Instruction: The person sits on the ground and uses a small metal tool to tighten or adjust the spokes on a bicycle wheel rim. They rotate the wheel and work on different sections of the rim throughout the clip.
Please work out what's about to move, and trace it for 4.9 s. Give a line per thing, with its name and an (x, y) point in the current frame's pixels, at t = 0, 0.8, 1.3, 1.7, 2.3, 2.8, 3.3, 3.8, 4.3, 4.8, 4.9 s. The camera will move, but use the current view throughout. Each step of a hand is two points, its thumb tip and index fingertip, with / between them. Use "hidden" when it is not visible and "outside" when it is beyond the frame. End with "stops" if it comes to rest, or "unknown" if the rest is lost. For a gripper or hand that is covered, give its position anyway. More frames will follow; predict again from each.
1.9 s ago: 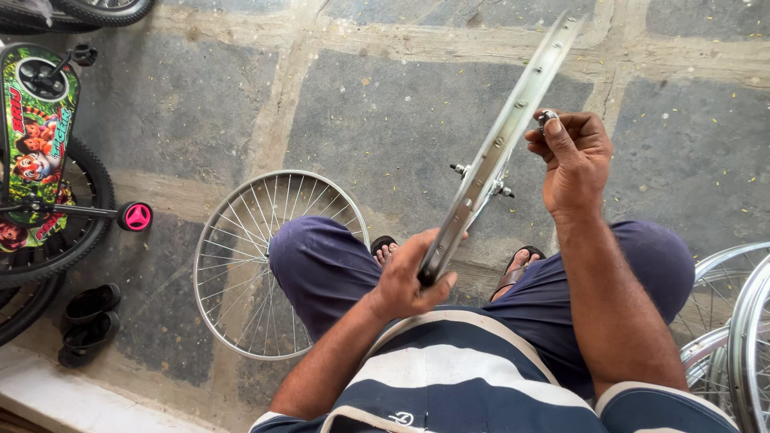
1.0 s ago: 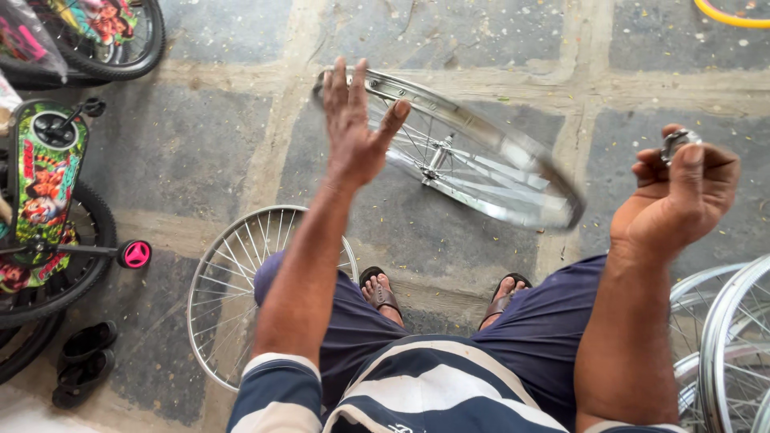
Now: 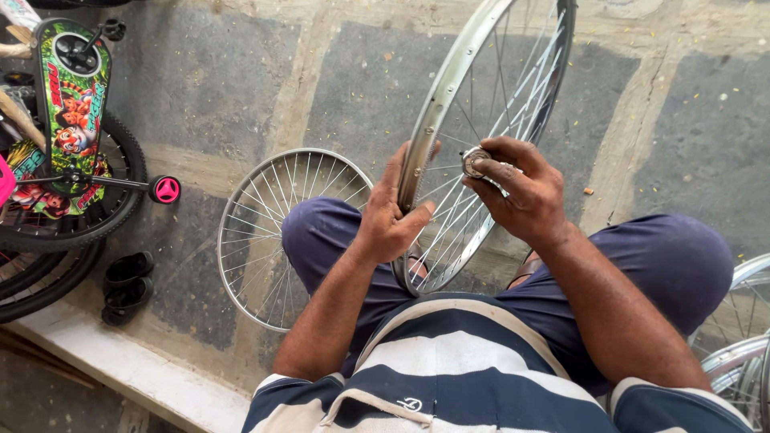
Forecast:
silver spoked bicycle wheel: (484, 150) (478, 143) (456, 153) (463, 153) (468, 161) (476, 157) (474, 153) (471, 154) (475, 149) (472, 150) (465, 150)
small metal spoke wrench: (478, 164) (458, 179) (472, 180) (473, 186) (494, 177) (504, 182) (498, 184) (493, 187) (492, 185) (491, 184) (496, 171)
left hand: (428, 209)/(414, 140) (451, 210)/(411, 132) (469, 213)/(413, 131) (466, 216)/(417, 134) (474, 222)/(430, 139) (483, 222)/(438, 133) (476, 223)/(438, 133) (476, 219)/(436, 134) stops
right hand: (465, 180)/(476, 162) (456, 189)/(460, 169) (462, 189)/(463, 153) (464, 199)/(455, 146) (502, 190)/(492, 162) (466, 179)/(474, 154) (469, 179)/(472, 160) (455, 171)/(489, 182) (511, 166)/(490, 153) (458, 182)/(488, 173) (475, 173)/(483, 161)

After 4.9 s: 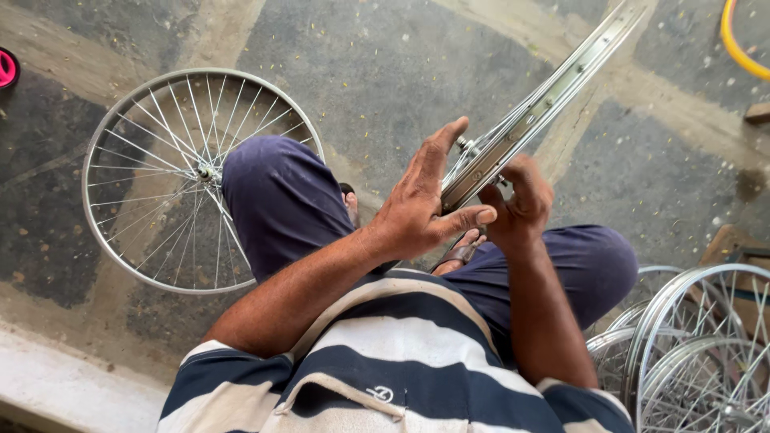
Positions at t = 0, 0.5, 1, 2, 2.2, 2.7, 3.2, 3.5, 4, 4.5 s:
silver spoked bicycle wheel: (496, 154) (498, 160) (502, 162) (519, 169) (516, 168) (517, 170) (518, 171) (521, 166) stops
small metal spoke wrench: (502, 182) (503, 190) (505, 199) hidden hidden (516, 193) (521, 197) (524, 200) (521, 197) (518, 194)
left hand: (489, 219)/(459, 122) (489, 221)/(462, 125) (492, 231)/(466, 129) (484, 243)/(480, 150) (485, 245)/(475, 147) (484, 246)/(471, 151) stops
right hand: (482, 176)/(491, 167) (496, 176)/(484, 159) (460, 169)/(507, 183) (532, 173)/(508, 155) (519, 197)/(513, 159) (486, 176)/(503, 157) (527, 204)/(521, 169) (481, 176)/(520, 170) (482, 165)/(497, 148) (478, 170)/(517, 179)

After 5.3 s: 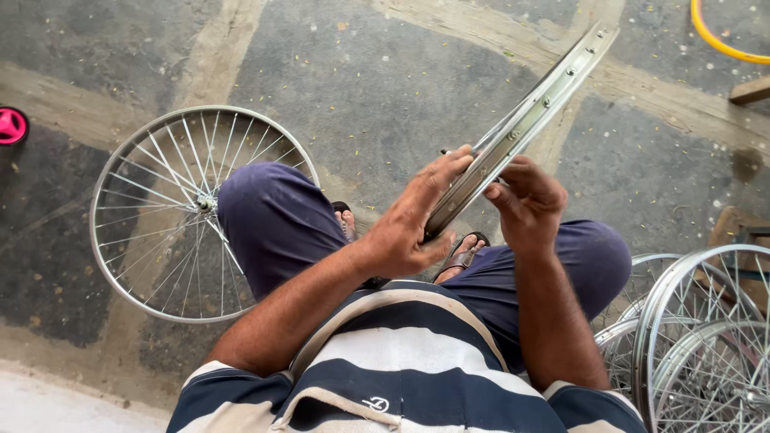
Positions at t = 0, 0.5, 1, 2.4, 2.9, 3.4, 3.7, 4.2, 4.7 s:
silver spoked bicycle wheel: (486, 164) (490, 166) (495, 163) (496, 172) (496, 168) (496, 166) (504, 167) (497, 164) (498, 163)
left hand: (449, 233)/(463, 151) (461, 239)/(448, 148) (467, 244)/(450, 151) (469, 245)/(448, 152) (469, 246)/(445, 151) (470, 241)/(446, 152) (473, 243)/(456, 154) (469, 242)/(447, 154) (470, 242)/(447, 153)
right hand: (489, 186)/(494, 166) (469, 156)/(497, 175) (468, 181)/(490, 150) (460, 181)/(481, 158) (498, 208)/(473, 172) (474, 195)/(496, 163) (517, 203)/(485, 171) (462, 210)/(460, 176) (508, 196)/(481, 173)

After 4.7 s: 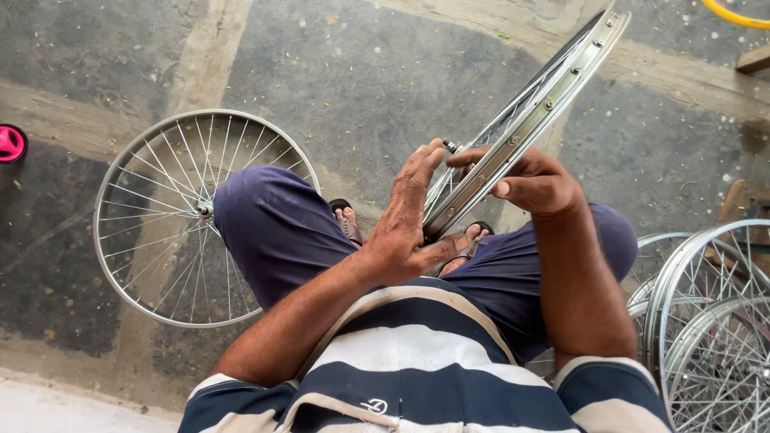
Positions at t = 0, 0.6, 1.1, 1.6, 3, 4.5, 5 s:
left hand: (466, 241)/(435, 152) (517, 178)/(518, 68) (459, 237)/(456, 151) (463, 237)/(447, 148) (466, 239)/(441, 148) (461, 243)/(434, 153) (459, 248)/(434, 156)
right hand: (501, 192)/(472, 170) (487, 172)/(479, 155) (505, 176)/(492, 156) (469, 198)/(481, 177) (465, 185)/(476, 156) (468, 191)/(474, 177) (457, 198)/(470, 169)

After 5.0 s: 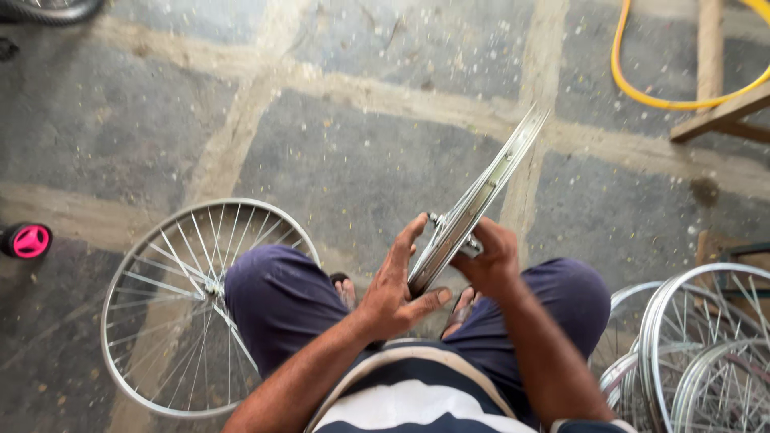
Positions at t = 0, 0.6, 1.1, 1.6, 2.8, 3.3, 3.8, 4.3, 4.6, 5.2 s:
small metal spoke wrench: (470, 245) (472, 245) (473, 245) (478, 221) (470, 241) (481, 242) (480, 229) (479, 218) (465, 236) (464, 240)
left hand: (447, 296)/(417, 220) (449, 293)/(417, 216) (450, 295)/(419, 217) (434, 287)/(438, 224) (445, 221)/(470, 220) (410, 206)/(473, 228) (417, 181)/(458, 183) (452, 263)/(458, 185) (429, 293)/(423, 215) (438, 285)/(425, 216)
right hand: (443, 255)/(451, 229) (469, 242)/(448, 222) (436, 245)/(464, 230) (486, 231)/(485, 218) (464, 247)/(475, 225) (451, 241)/(454, 220) (447, 239)/(456, 231) (486, 223)/(482, 205) (471, 230)/(459, 221) (434, 216)/(460, 226)

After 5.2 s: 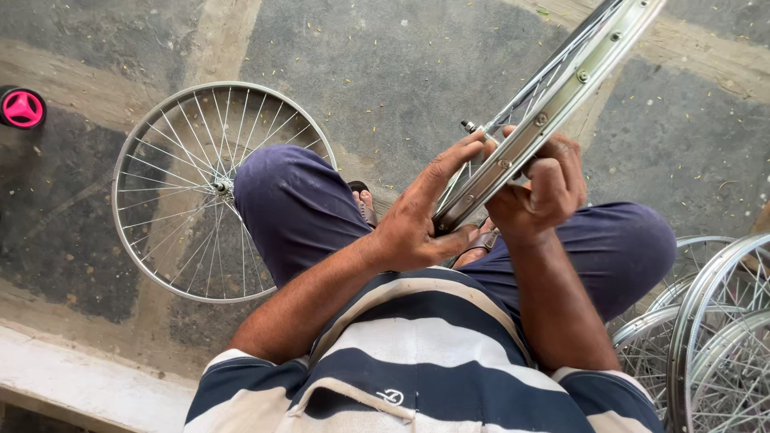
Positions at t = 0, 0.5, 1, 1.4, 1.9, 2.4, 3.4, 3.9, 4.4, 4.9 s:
silver spoked bicycle wheel: (511, 144) (504, 151) (506, 145) (495, 152) (508, 154) (507, 151) (510, 150) stops
small metal spoke wrench: (520, 180) hidden hidden hidden (516, 176) hidden hidden hidden (546, 161) hidden
left hand: (475, 230)/(476, 144) (466, 241)/(484, 155) (464, 235)/(481, 148) (458, 239)/(467, 150) (474, 240)/(479, 154) (482, 241)/(452, 138) (484, 246)/(460, 141) (493, 239)/(475, 134) (480, 231)/(494, 143) (468, 240)/(467, 162)
right hand: (485, 144)/(518, 162) (498, 189)/(489, 153) (474, 156)/(484, 136) (491, 185)/(471, 160) (490, 173)/(503, 156) (517, 167)/(497, 153) (495, 195)/(498, 156) (505, 190)/(511, 171) (553, 178)/(555, 163) (528, 173)/(516, 146)

